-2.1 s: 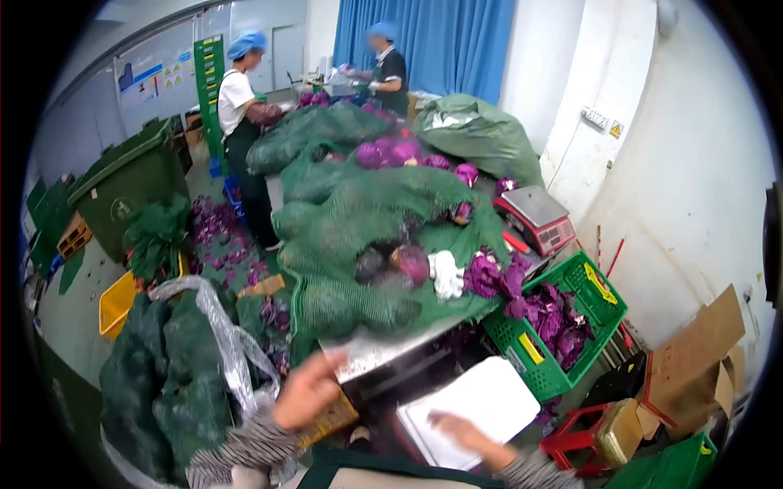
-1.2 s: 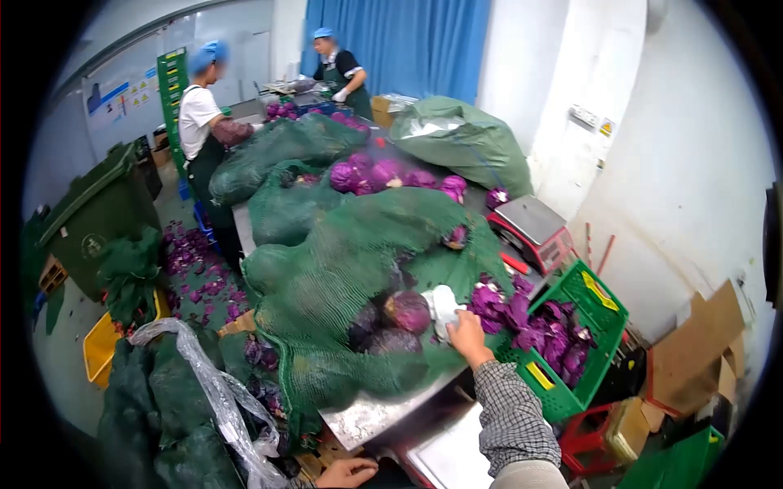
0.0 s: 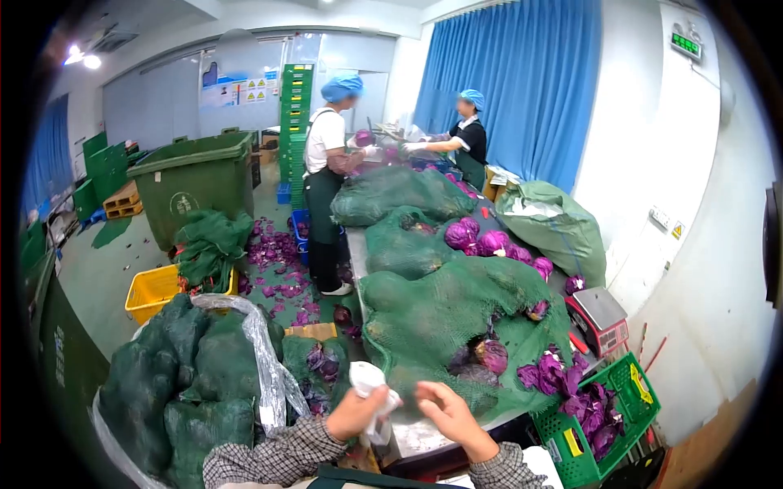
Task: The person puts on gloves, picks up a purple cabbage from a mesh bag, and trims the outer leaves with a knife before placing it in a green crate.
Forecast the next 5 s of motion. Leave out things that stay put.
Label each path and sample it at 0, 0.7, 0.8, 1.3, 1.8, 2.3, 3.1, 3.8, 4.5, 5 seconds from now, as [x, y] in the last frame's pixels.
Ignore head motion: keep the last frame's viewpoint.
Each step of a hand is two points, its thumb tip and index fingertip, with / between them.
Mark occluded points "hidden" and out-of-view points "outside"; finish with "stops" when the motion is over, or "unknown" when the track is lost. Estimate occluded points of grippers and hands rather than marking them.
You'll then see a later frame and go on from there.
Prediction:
white rubber glove: [368, 385] [362, 390] [372, 399] [385, 386] [337, 413] [295, 429] [311, 426] [287, 437] [314, 445] [297, 438]
stained white rubber glove: [378, 419] [373, 426] [377, 434] [352, 433] [319, 440] hidden hidden [281, 467] hidden hidden
left hand: [383, 388]/[391, 391] [371, 385]/[392, 401] [381, 386]/[402, 403] [357, 383]/[374, 410] [321, 395]/[335, 405] [304, 421]/[314, 428] [312, 430]/[310, 423] [276, 441]/[282, 442] [312, 446]/[314, 446] [320, 449]/[324, 448]
right hand: [419, 402]/[415, 391] [410, 393]/[407, 382] [387, 406]/[386, 395] [416, 366]/[415, 365] [358, 405]/[355, 398] [316, 443]/[308, 436] [323, 421]/[322, 416] [309, 421]/[307, 420] [333, 444]/[334, 443] [340, 451]/[335, 445]

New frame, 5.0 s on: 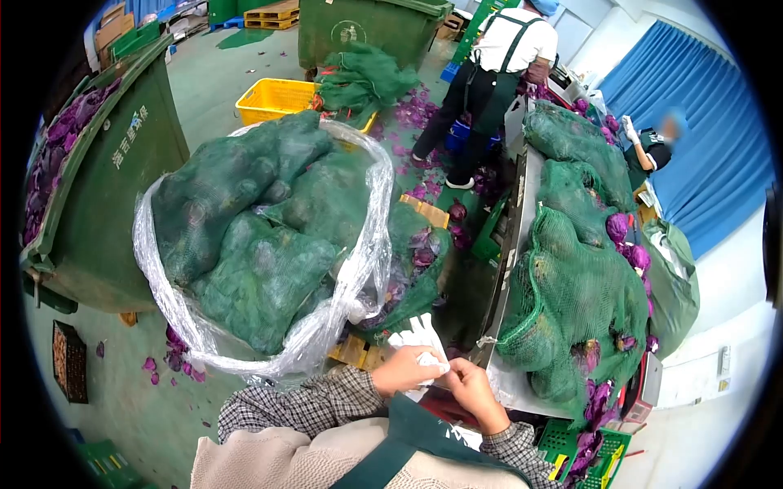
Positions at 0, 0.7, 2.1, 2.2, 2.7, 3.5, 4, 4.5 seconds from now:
white rubber glove: [420, 342] [431, 363] [457, 354] [455, 360] [471, 357] [531, 368] [536, 367] [503, 379]
stained white rubber glove: hidden [402, 380] [443, 384] [450, 398] [463, 387] [485, 365] [471, 371] [481, 402]
left hand: [444, 369]/[444, 367] [421, 344]/[422, 348] [459, 344]/[460, 348] [473, 359]/[474, 366] [482, 339]/[475, 337] [509, 339]/[514, 343] [497, 338]/[500, 340] [515, 393]/[528, 361]
right hand: [447, 374]/[445, 364] [460, 368]/[460, 363] [460, 360]/[465, 358] [463, 362]/[465, 355] [479, 374]/[467, 357] [567, 380]/[535, 354] [586, 383]/[576, 380] [514, 368]/[520, 368]

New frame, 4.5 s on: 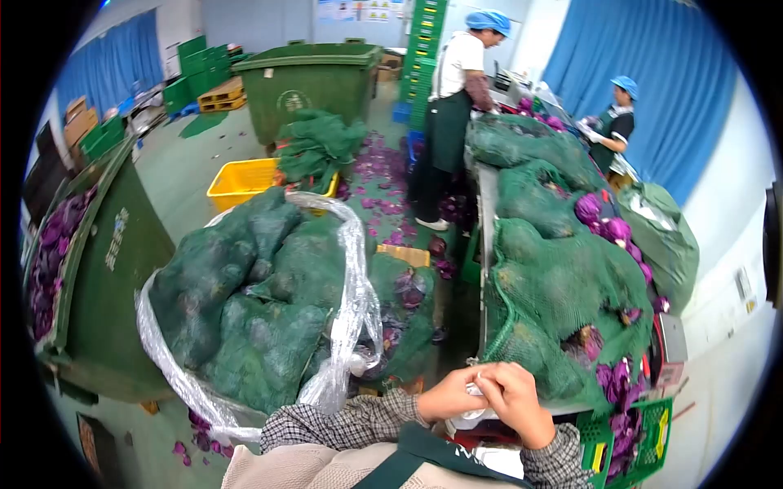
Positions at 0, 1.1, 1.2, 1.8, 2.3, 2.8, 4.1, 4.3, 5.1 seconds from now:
white rubber glove: [473, 394] [465, 379] [465, 382] [522, 388] [578, 389] [565, 355] [499, 335] [486, 334] [435, 311]
stained white rubber glove: [462, 419] hidden hidden hidden hidden [582, 387] [526, 367] [506, 372] hidden
left hand: [493, 404]/[501, 371] [471, 389]/[475, 339] [470, 388]/[483, 349] outside [582, 408]/[603, 369] [554, 369]/[566, 345] [489, 334]/[505, 326] [490, 329]/[506, 316] [425, 267]/[448, 264]
right hand: [476, 382]/[482, 380] [488, 372]/[494, 374] [486, 378]/[490, 379] [556, 418]/[558, 407] [594, 403]/[600, 377] [571, 336]/[570, 342] [479, 358]/[482, 356] [460, 371]/[462, 370] [414, 390]/[417, 390]

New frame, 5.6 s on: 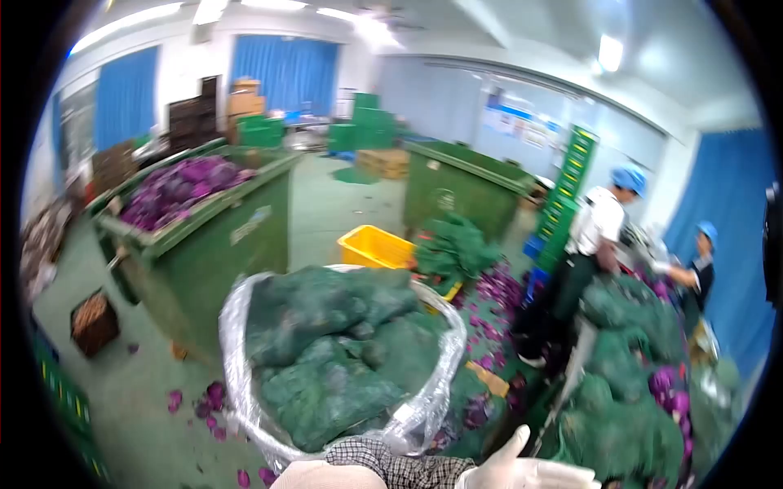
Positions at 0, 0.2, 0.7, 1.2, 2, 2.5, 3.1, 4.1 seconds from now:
stained white rubber glove: hidden hidden hidden [534, 459] outside outside outside outside
left hand: [528, 425]/[590, 477] [510, 428]/[561, 487] [432, 480]/[516, 473] [487, 404]/[493, 402] outside outside outside outside
right hand: [493, 451]/[488, 451] [444, 443]/[442, 441] [405, 462]/[402, 453] [557, 425]/[558, 418] outside outside unknown

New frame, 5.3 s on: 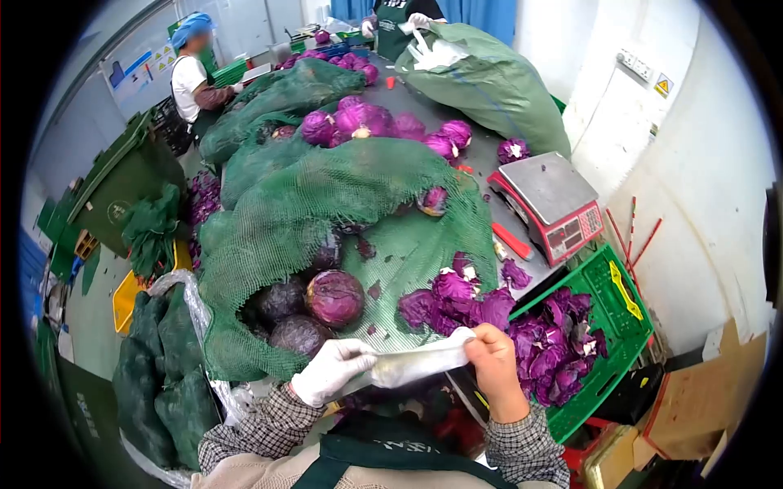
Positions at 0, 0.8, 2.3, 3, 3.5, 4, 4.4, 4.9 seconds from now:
stained white rubber glove: [418, 362] [382, 354] [453, 289] [437, 306] [455, 290] [444, 294] [455, 274] [469, 245]
left hand: [374, 359]/[379, 358] [397, 355]/[368, 291] [467, 298]/[461, 286] [444, 270]/[441, 275] [474, 339]/[468, 337] [498, 325]/[491, 327] [507, 337]/[503, 336] [495, 325]/[490, 315]
right hand: [465, 340]/[458, 341] [389, 342]/[393, 337] [457, 289]/[456, 272] [464, 268]/[455, 264] [463, 286]/[442, 272] [438, 271]/[405, 281] [461, 235]/[421, 227] [466, 203]/[446, 185]

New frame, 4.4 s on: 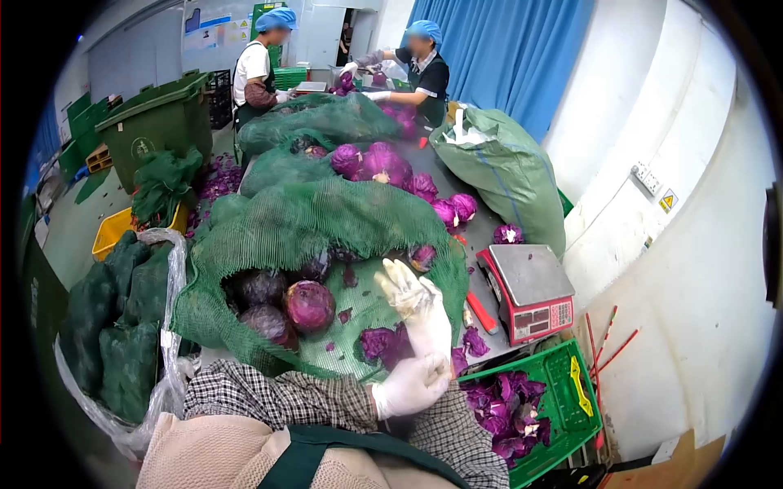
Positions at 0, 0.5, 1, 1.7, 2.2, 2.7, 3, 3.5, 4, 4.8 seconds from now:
stained white rubber glove: [418, 309] [438, 293] [428, 264] hidden hidden hidden hidden hidden hidden hidden
pile of loose purple cabbage leaves: [387, 345] [387, 345] [387, 345] [426, 343] [502, 391] stops
knife with a curved blade: [467, 318] [467, 318] [467, 318] [467, 318] [474, 319] [487, 307] [408, 291] [394, 297] [475, 342] [456, 350]
purple cabbage: [308, 307] [308, 307] [308, 307] [308, 307] [308, 307] [308, 307] [308, 307] [341, 319] [429, 335] [437, 332]
left hand: [447, 376]/[444, 374] [440, 363]/[438, 355] [433, 362]/[429, 362] [373, 361]/[363, 336] [383, 346]/[378, 329] [312, 338]/[291, 302] [328, 338]/[309, 337] [350, 323]/[317, 302] [426, 358]/[426, 302] [439, 353]/[438, 302]
right hand: [432, 280]/[403, 266] [447, 259]/[435, 240] [423, 257]/[412, 220] [378, 357]/[388, 335] [471, 322]/[473, 314] [494, 322]/[498, 323] [397, 287]/[395, 281] [382, 335]/[369, 321] [450, 357]/[453, 351] [451, 365]/[456, 362]

